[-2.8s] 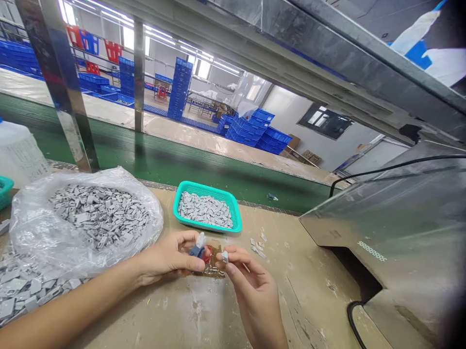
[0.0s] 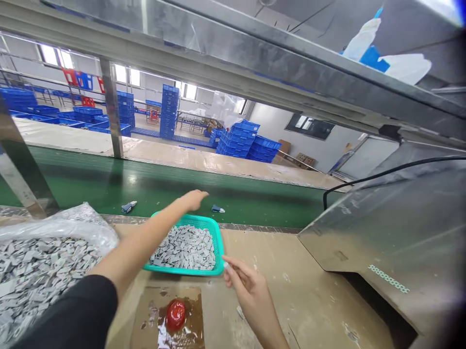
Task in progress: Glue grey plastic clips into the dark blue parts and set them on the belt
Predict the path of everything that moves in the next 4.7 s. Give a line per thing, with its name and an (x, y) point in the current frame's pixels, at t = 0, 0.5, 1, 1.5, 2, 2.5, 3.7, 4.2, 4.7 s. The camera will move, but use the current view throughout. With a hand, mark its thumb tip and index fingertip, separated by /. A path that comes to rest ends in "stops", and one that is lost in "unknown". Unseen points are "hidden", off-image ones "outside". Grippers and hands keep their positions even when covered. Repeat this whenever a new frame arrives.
dark blue part with grey tip: (218, 208) (185, 195) (113, 235) (125, 229) (145, 225) (158, 240) (180, 275) (188, 258) (167, 212)
small grey plastic clip: (225, 264) (206, 287) (186, 313) (164, 342) (163, 342) (169, 338) (154, 292) (164, 274) hidden
left hand: (200, 197)/(200, 192) (194, 195)/(194, 192) (135, 223)/(145, 220) (133, 224)/(140, 227) (135, 228)/(146, 224) (144, 256)/(151, 243) (152, 315)/(143, 286) (166, 293)/(158, 277) (141, 221)/(143, 221)

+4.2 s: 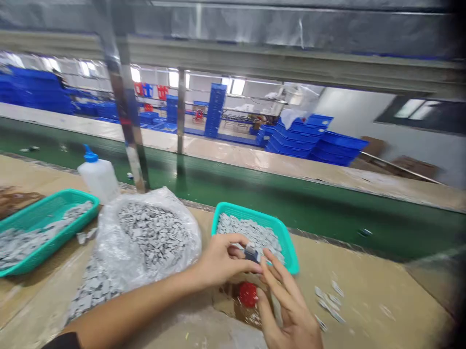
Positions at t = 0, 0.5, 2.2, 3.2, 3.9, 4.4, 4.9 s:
dark blue part with grey tip: (251, 254) (224, 206) (187, 190) stops
dark blue part with grey tip: (365, 233) hidden hidden (260, 257) (235, 238) (234, 227) (240, 231)
small grey plastic clip: hidden hidden hidden (271, 271) (242, 320) (240, 318) (243, 316)
left hand: (270, 272)/(253, 258) (233, 208)/(231, 208) (331, 237)/(326, 232) (282, 277)/(260, 268) (249, 253)/(247, 241) (247, 236)/(241, 224) (245, 240)/(243, 227)
right hand: (261, 290)/(257, 259) (268, 249)/(263, 244) (275, 247)/(270, 240) (283, 282)/(269, 283) (253, 337)/(240, 333) (251, 333)/(239, 328) (250, 330)/(240, 325)

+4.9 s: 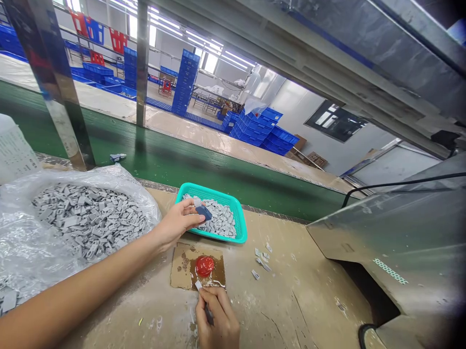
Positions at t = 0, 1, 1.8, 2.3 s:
dark blue part with grey tip: (202, 210) (214, 236) (217, 258) (220, 263)
small grey plastic clip: (199, 285) (233, 278) (240, 271) (228, 267)
left hand: (205, 217)/(205, 205) (218, 247)/(220, 235) (218, 271)/(214, 250) (224, 276)/(219, 255)
right hand: (204, 295)/(196, 294) (237, 289)/(232, 285) (244, 281)/(241, 277) (235, 280)/(228, 271)

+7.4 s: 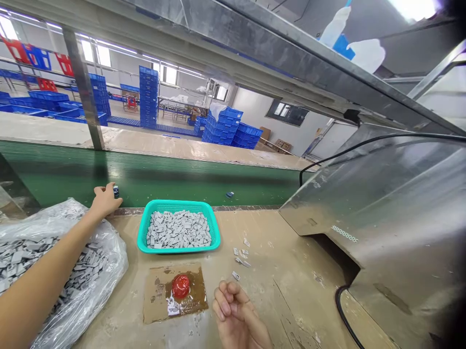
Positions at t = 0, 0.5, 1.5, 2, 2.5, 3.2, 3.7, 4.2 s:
dark blue part with grey tip: (116, 191) (103, 192) (71, 193) stops
dark blue part with grey tip: (230, 194) (230, 194) (238, 188) (198, 250) (138, 343) (133, 304) (130, 318) (136, 338)
small grey plastic clip: hidden hidden hidden hidden (187, 327) (200, 281) (200, 280) (174, 314)
left hand: (123, 197)/(117, 188) (124, 198)/(120, 185) (217, 194)/(218, 193) unknown
right hand: (231, 302)/(232, 293) (228, 252)/(227, 246) (203, 228)/(198, 227) unknown

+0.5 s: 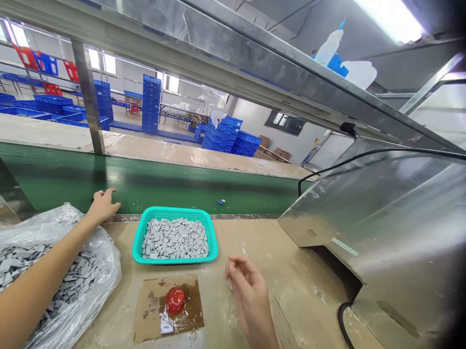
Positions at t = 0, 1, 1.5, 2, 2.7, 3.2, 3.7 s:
dark blue part with grey tip: (98, 200) (65, 201) stops
dark blue part with grey tip: (221, 203) (234, 201) (193, 265) outside (121, 326) (117, 342) outside
small grey plastic clip: hidden hidden hidden outside (195, 296) (195, 296) (165, 336)
left hand: (120, 205)/(117, 192) (215, 204)/(216, 202) unknown
right hand: (225, 267)/(223, 260) (199, 239)/(194, 238) unknown

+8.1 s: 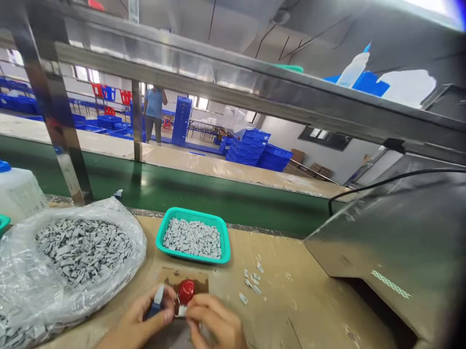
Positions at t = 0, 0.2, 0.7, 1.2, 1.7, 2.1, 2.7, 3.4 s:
dark blue part with grey tip: (156, 303) (151, 291) (154, 286) (159, 292) (151, 310) (156, 314) (153, 309) (142, 246)
small grey plastic clip: (182, 311) (215, 292) (206, 293) (204, 293) (201, 292) (170, 307) (160, 307) hidden
left hand: (171, 308)/(174, 300) (156, 298)/(166, 274) (159, 287)/(165, 273) (163, 292)/(169, 284) (165, 311)/(166, 304) (170, 326)/(176, 310) (167, 315)/(163, 322) (140, 242)/(153, 241)
right hand: (204, 312)/(190, 315) (221, 295)/(214, 300) (216, 296)/(205, 300) (214, 295)/(205, 298) (210, 297)/(203, 294) (183, 311)/(173, 309) (179, 320)/(156, 310) (219, 255)/(207, 248)

